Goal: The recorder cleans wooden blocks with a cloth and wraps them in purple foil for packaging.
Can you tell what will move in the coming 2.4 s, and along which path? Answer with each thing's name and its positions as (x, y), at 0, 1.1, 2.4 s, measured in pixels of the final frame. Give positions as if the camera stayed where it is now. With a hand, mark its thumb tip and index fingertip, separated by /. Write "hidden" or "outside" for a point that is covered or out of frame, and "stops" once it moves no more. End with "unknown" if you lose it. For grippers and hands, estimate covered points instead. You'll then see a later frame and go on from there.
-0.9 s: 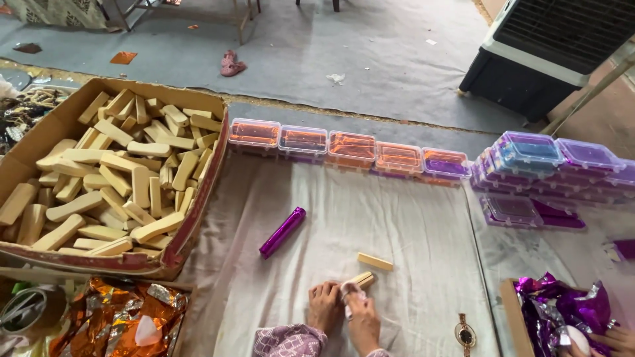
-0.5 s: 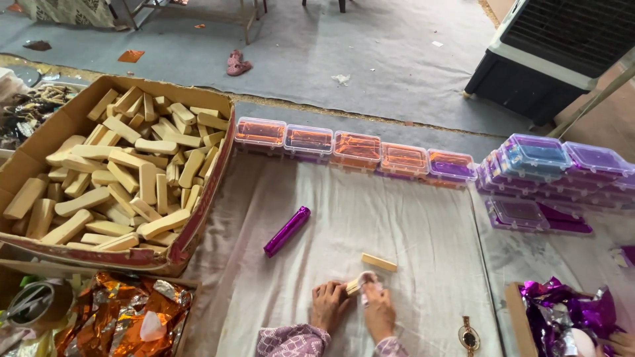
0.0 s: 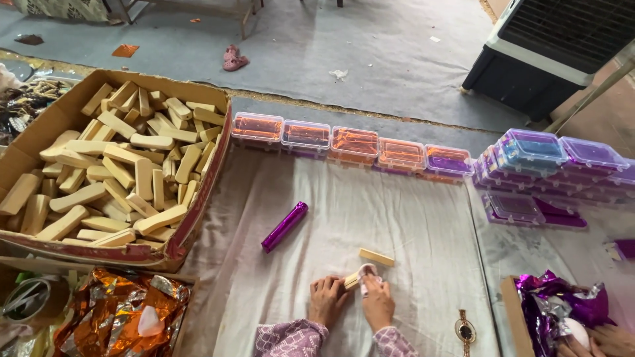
small pinkish-white cloth: (366, 273) (369, 273) (350, 285)
right hand: (366, 293)/(364, 275) (369, 291)/(366, 277) (356, 300)/(349, 281)

